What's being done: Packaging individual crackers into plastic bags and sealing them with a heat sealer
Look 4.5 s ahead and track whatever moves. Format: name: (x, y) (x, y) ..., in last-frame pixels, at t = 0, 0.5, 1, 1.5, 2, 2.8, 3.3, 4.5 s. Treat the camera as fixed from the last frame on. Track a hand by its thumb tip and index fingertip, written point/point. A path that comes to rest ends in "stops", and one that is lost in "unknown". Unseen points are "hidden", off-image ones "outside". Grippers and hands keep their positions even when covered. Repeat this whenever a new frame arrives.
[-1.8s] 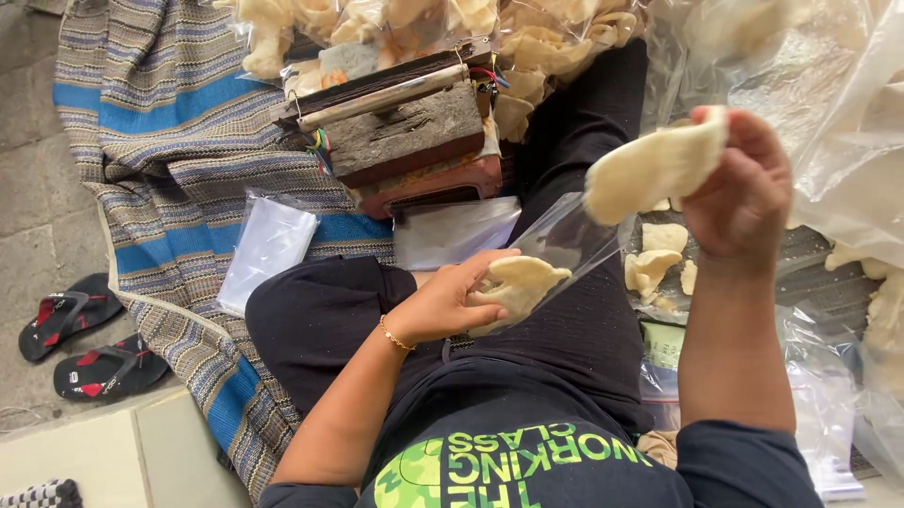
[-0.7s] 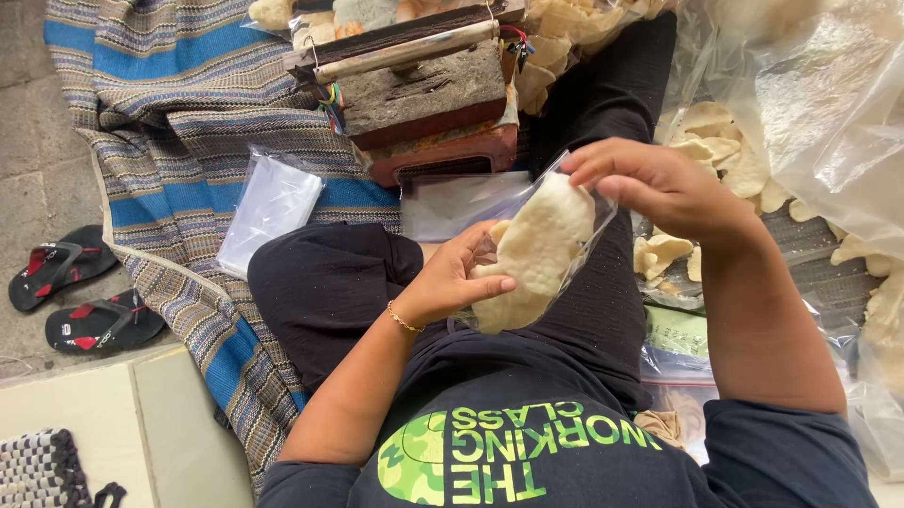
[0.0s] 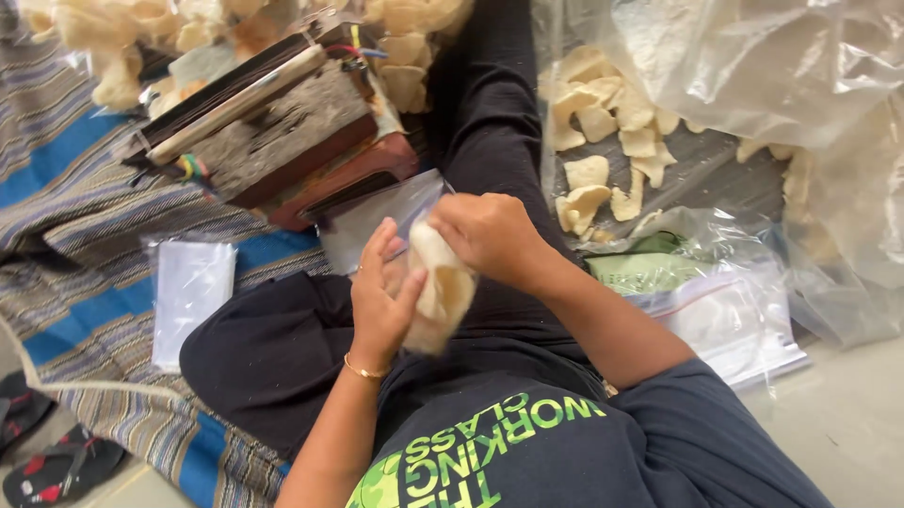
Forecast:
clear plastic bag of crackers: (435, 282) (424, 286) (433, 293) (431, 293) (405, 293) (399, 265) (424, 276) (383, 292)
small cracker piece: hidden hidden hidden hidden hidden (659, 126) (463, 135) (375, 251)
curled pale cracker: (581, 207) (584, 194) (659, 59) hidden hidden hidden hidden hidden
left hand: (435, 282)/(403, 228) (405, 278)/(399, 223) (416, 268)/(426, 248) (398, 271)/(404, 238) (353, 270)/(370, 235) (339, 236)/(359, 210) (425, 255)/(422, 209) (400, 273)/(383, 210)
right hand: (431, 226)/(440, 228) (568, 186)/(578, 187) (641, 146)/(653, 128) (610, 209)/(629, 187) (653, 185)/(648, 173) (658, 131)/(655, 124) (497, 178)/(478, 145) (396, 256)/(399, 252)

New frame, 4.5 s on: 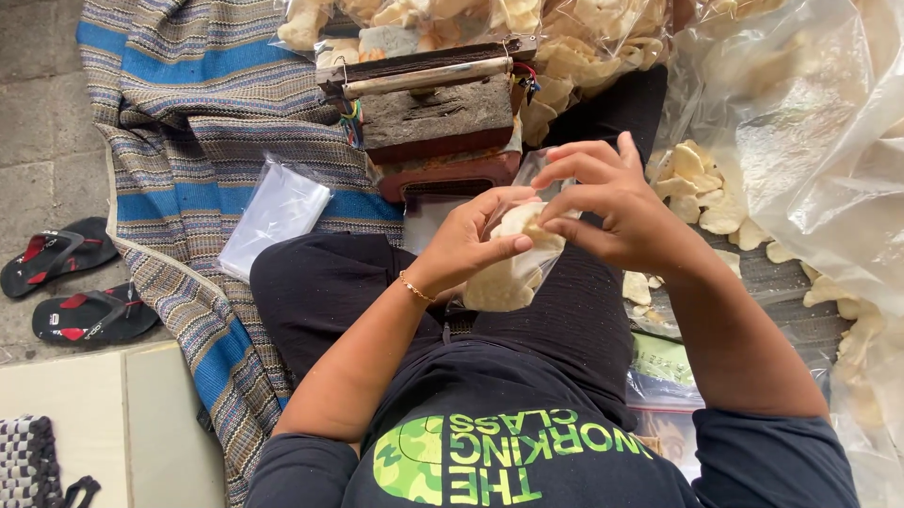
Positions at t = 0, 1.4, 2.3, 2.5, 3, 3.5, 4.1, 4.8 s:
clear plastic bag of crackers: (511, 257) (496, 246) (476, 246) (462, 239) (461, 245) (462, 240) (467, 259) (476, 228)
left hand: (536, 246)/(536, 194) (486, 237)/(498, 194) (433, 205)/(442, 216) (422, 197)/(432, 204) (426, 201)/(432, 206) (418, 207)/(425, 216) (426, 209)/(419, 212) (438, 204)/(442, 202)
right hand: (542, 230)/(544, 228) (542, 223)/(537, 216) (535, 228)/(539, 235) (518, 235)/(523, 241) (524, 234)/(526, 243) (520, 229)/(525, 240) (528, 224)/(547, 228) (517, 219)/(517, 213)

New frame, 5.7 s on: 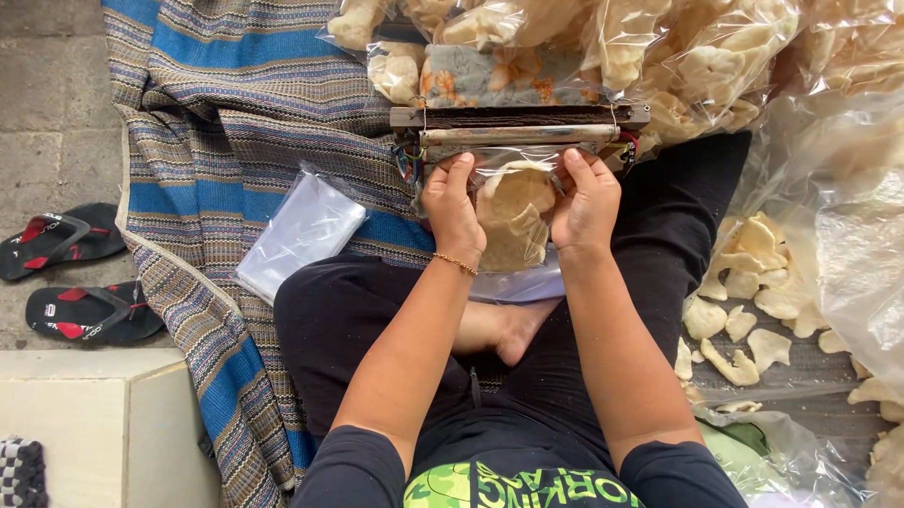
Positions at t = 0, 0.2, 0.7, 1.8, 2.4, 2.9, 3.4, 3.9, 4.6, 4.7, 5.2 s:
clear plastic bag of crackers: (514, 212) (517, 213) (517, 212) (518, 212) (560, 314) (593, 403) (586, 412) (583, 400) (553, 431) (517, 405) hidden
left hand: (465, 158)/(465, 163) (468, 157)/(465, 163) (470, 154)/(467, 161) (479, 151)/(478, 157) (502, 308)/(501, 306) (518, 375)/(523, 371) (545, 400)/(545, 393) (562, 450)/(552, 328) (554, 488)/(554, 414) (495, 469)/(485, 349) (354, 332)/(323, 303)
right hand: (567, 149)/(568, 152) (567, 148)/(569, 150) (571, 150)/(575, 152) (578, 160)/(581, 160) (608, 311)/(603, 311) (678, 427)/(657, 417) (627, 427)/(616, 408) (578, 445)/(597, 377) (566, 463)/(552, 426) (556, 452)/(538, 421) (623, 270)/(610, 208)

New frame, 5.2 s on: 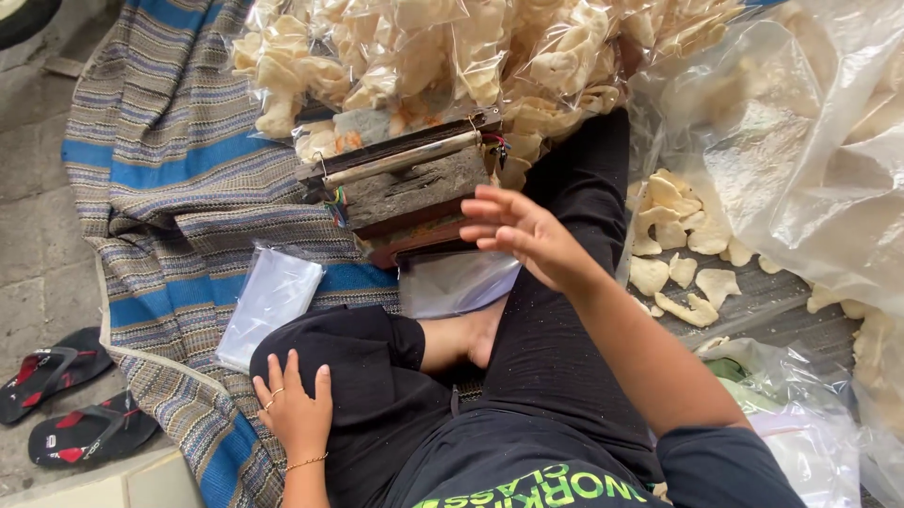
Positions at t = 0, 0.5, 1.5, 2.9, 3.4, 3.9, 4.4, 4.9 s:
clear plastic bag: hidden hidden (460, 277) (435, 328) (442, 327) (447, 326) (442, 323) (432, 328)
large notched cracker: hidden hidden hidden (665, 244) (662, 242) (660, 228) (650, 227) (674, 231)
left hand: (324, 371)/(292, 353) (421, 332)/(413, 323) (447, 302)/(433, 281) (418, 315)/(420, 314) (408, 320)/(409, 303) (411, 318)/(418, 311) (408, 321)/(415, 310) (393, 320)/(392, 315)
right hand: (498, 234)/(482, 191) (662, 418)/(664, 426) outside (678, 270)/(688, 242) (698, 275)/(725, 252) (646, 241)/(682, 232) (653, 220)/(676, 227) (688, 235)/(704, 230)

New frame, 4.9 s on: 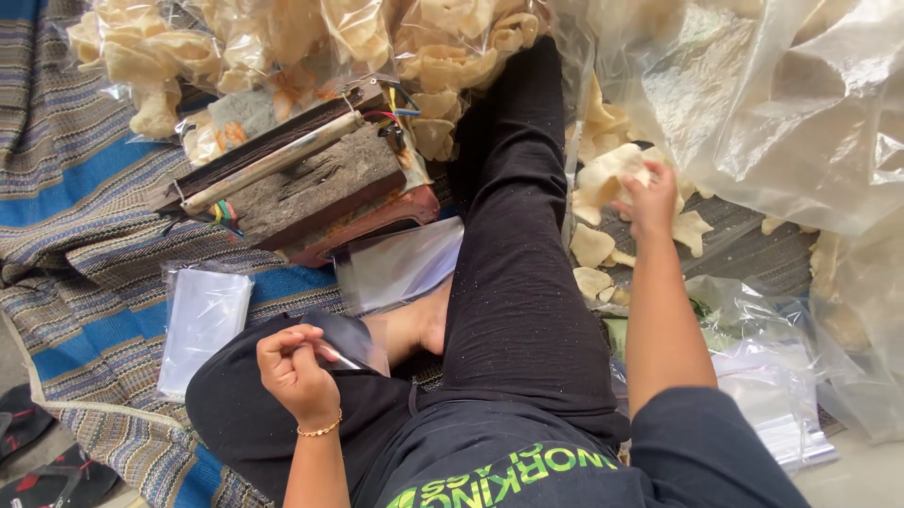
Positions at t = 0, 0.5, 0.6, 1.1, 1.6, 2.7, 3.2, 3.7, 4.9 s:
clear plastic bag: (350, 346) (431, 331) (411, 339) (415, 373) (415, 387) (420, 395) (427, 393) (425, 400) (436, 335)
large notched cracker: (610, 175) (444, 308) (405, 348) (392, 372) (406, 360) (404, 388) (407, 387) (417, 406) (438, 342)
left hand: (305, 346)/(299, 345) (412, 339)/(418, 319) (402, 347)/(399, 315) (409, 381)/(372, 313) (420, 386)/(421, 344) (419, 374)/(422, 333) (438, 369)/(421, 308) (422, 339)/(416, 286) (429, 349)/(428, 305)
right hand: (627, 176)/(643, 167) (485, 304)/(504, 257) (446, 345)/(448, 319) (426, 352)/(396, 322) (438, 335)/(409, 288) (435, 340)/(419, 326) (438, 349)/(417, 332) (436, 364)/(440, 361) (631, 262)/(625, 236)

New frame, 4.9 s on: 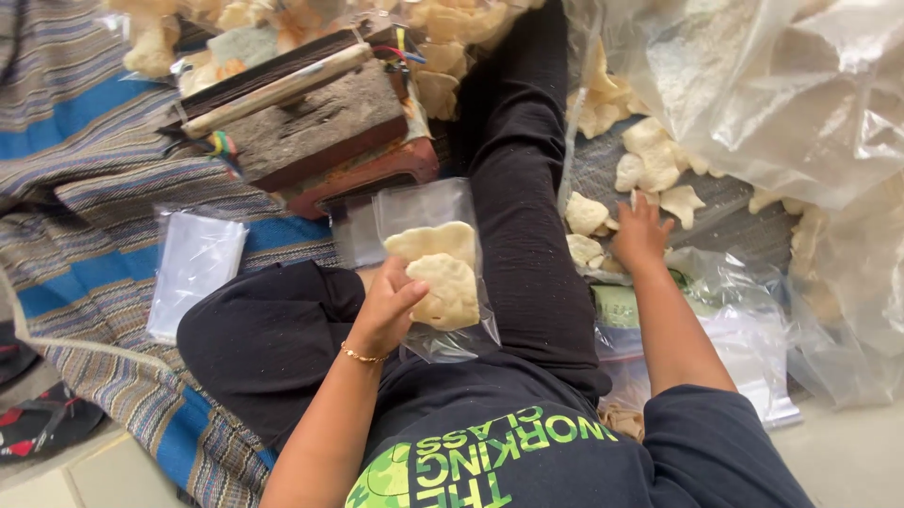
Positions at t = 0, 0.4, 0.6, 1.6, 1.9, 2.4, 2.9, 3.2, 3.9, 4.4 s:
clear plastic bag: (435, 271) (446, 257) (477, 267) (466, 285) (473, 299) (477, 320) (464, 326) (449, 289) (428, 306) (347, 327)
large notched cracker: (438, 275) (439, 265) (463, 272) hidden hidden hidden hidden hidden hidden hidden
irregular pale cracker: (648, 157) (635, 174) (563, 204) (472, 271) (485, 283) (477, 309) hidden hidden hidden hidden
left hand: (429, 280)/(429, 245) (444, 297)/(432, 235) (464, 306)/(458, 241) (467, 304)/(463, 249) (478, 311)/(480, 256) (474, 301)/(482, 291) (460, 283)/(469, 267) (439, 240)/(454, 226) (432, 278)/(440, 220) (341, 337)/(341, 274)
right hand: (624, 232)/(620, 206) (636, 181)/(641, 162) (586, 222)/(571, 172) (516, 254)/(461, 248) (520, 246)/(468, 241) (491, 270)/(478, 259) (470, 306)/(459, 284) (461, 248)/(460, 251) (417, 240)/(417, 234) (443, 208)/(433, 158)

